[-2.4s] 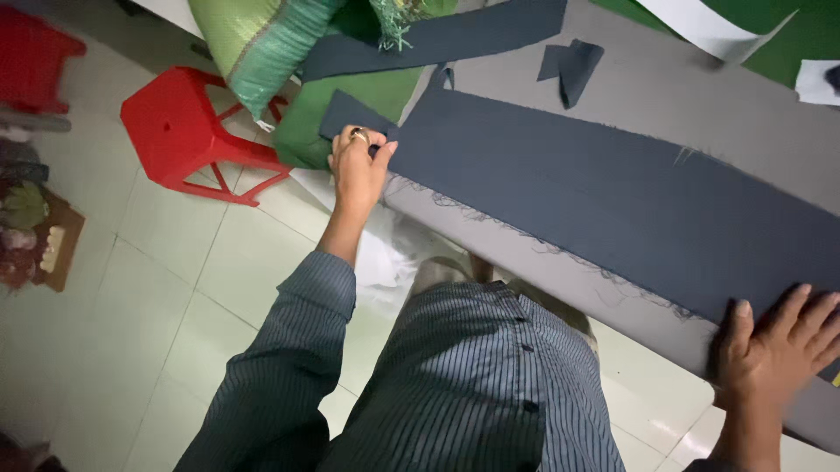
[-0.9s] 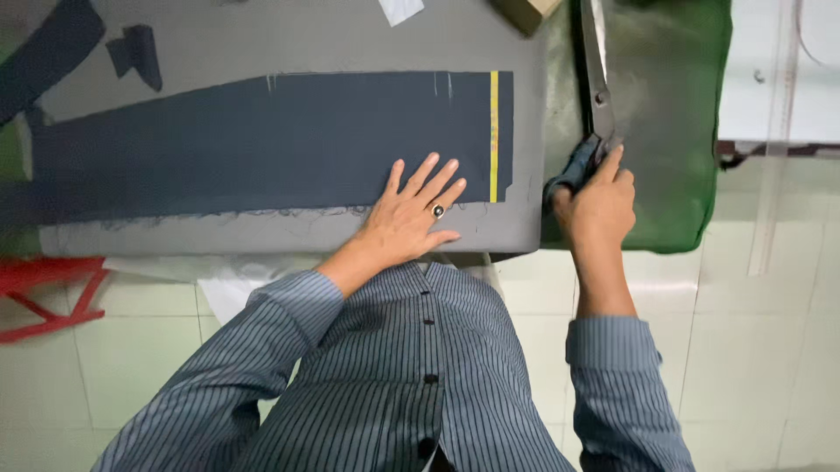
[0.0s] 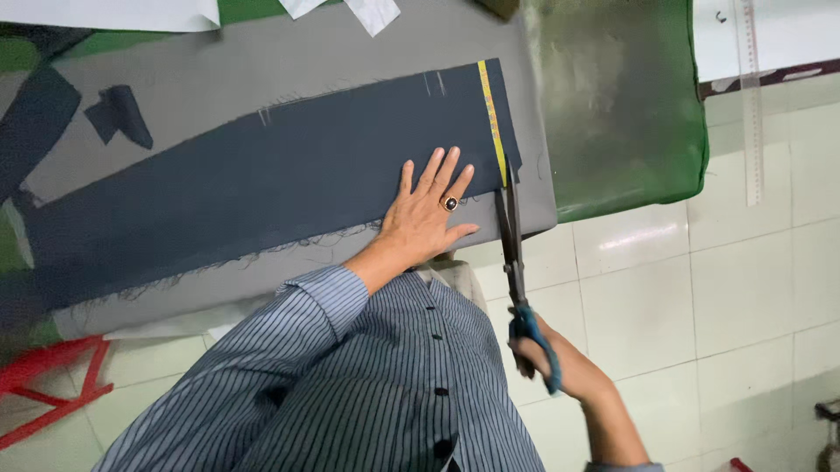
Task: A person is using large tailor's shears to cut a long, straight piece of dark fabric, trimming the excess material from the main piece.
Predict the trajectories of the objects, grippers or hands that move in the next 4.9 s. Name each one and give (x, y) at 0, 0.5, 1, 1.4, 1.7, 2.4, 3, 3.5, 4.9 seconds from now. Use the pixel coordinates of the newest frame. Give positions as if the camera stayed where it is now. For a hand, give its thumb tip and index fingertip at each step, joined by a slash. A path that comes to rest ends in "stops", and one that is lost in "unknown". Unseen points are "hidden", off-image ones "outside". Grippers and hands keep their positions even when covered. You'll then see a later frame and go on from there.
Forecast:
large tailor's shears with blue handles: (516, 278) (519, 195) (599, 230) (569, 178) (563, 177) (550, 173) (508, 174) (450, 190) (367, 207)
narrow frayed strip of dark fabric: hidden hidden hidden hidden hidden (448, 196) (438, 199) (430, 201) (335, 224)
left hand: (476, 233)/(473, 171) (481, 206)/(445, 165) (422, 216)/(417, 213) (470, 204)/(473, 203) (466, 202)/(471, 201) (464, 199)/(467, 200) (464, 208)/(474, 209) (470, 212)/(479, 214) (287, 240)/(297, 240)
right hand: (513, 350)/(505, 331) (553, 260)/(558, 247) (659, 281)/(634, 254) (654, 194)/(643, 192) (652, 189)/(637, 184) (636, 180)/(607, 173) (592, 181)/(554, 173) (538, 185)/(535, 187) (437, 209)/(429, 207)

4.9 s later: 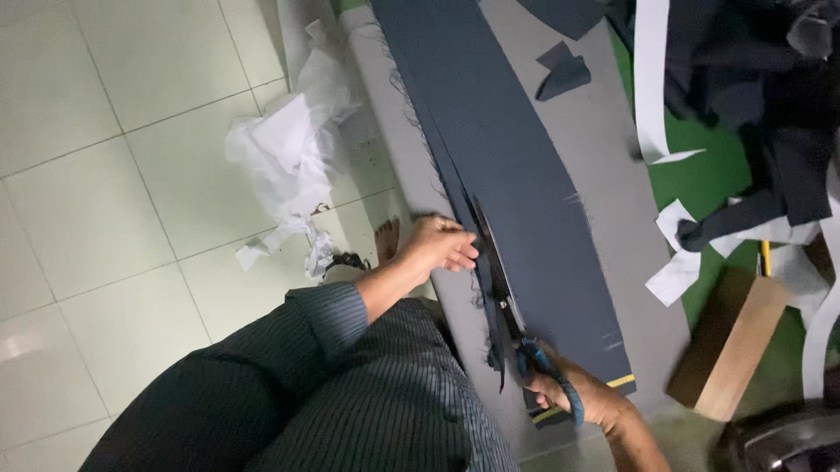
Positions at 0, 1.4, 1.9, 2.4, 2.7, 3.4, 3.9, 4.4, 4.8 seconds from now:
large tailor's shears with blue handles: (508, 308) (468, 196) (453, 151) (430, 104) (437, 122) outside outside outside (587, 461)
narrow frayed strip of dark fabric: (478, 269) (481, 258) (482, 246) (479, 226) (479, 236) (636, 303) (793, 370) stops
left hand: (474, 241)/(471, 247) (471, 245)/(468, 254) (474, 246)/(472, 246) (470, 240)/(470, 244) (464, 251)/(463, 255) outside (533, 419)/(532, 411) (543, 417)/(543, 420) (539, 420)/(535, 406)
right hand: (525, 384)/(516, 367) (499, 268)/(485, 255) (473, 220)/(483, 233) (458, 171)/(478, 186) (467, 198)/(468, 190) outside outside outside outside

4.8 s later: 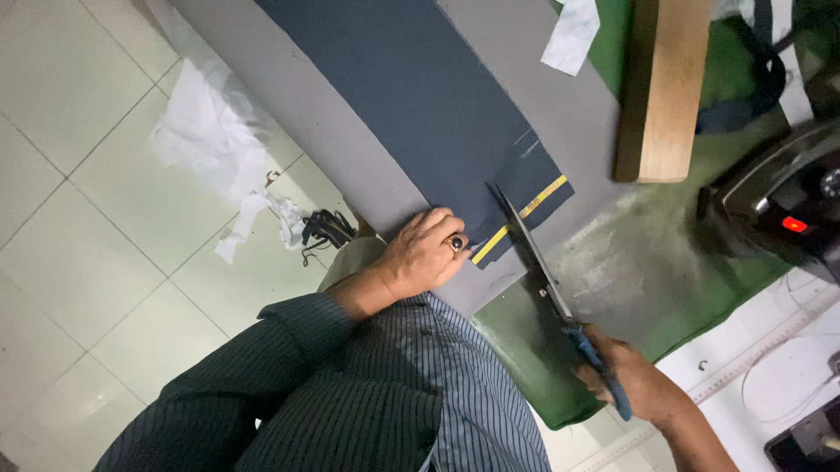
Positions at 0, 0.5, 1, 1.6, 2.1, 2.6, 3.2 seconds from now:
large tailor's shears with blue handles: (551, 288) (555, 282) (540, 259) (521, 224) (503, 196) (489, 169) (456, 131)
left hand: (465, 256)/(459, 244) (471, 238)/(420, 154) (470, 237)/(419, 154) (468, 236)/(417, 153) (465, 234)/(414, 151) (352, 76)/outside (349, 74)/outside
right hand: (587, 384)/(587, 366) (584, 366)/(587, 346) (568, 346)/(559, 315) (556, 305)/(551, 289) (536, 275)/(543, 265) (526, 249)/(519, 235) (480, 207)/(476, 197)

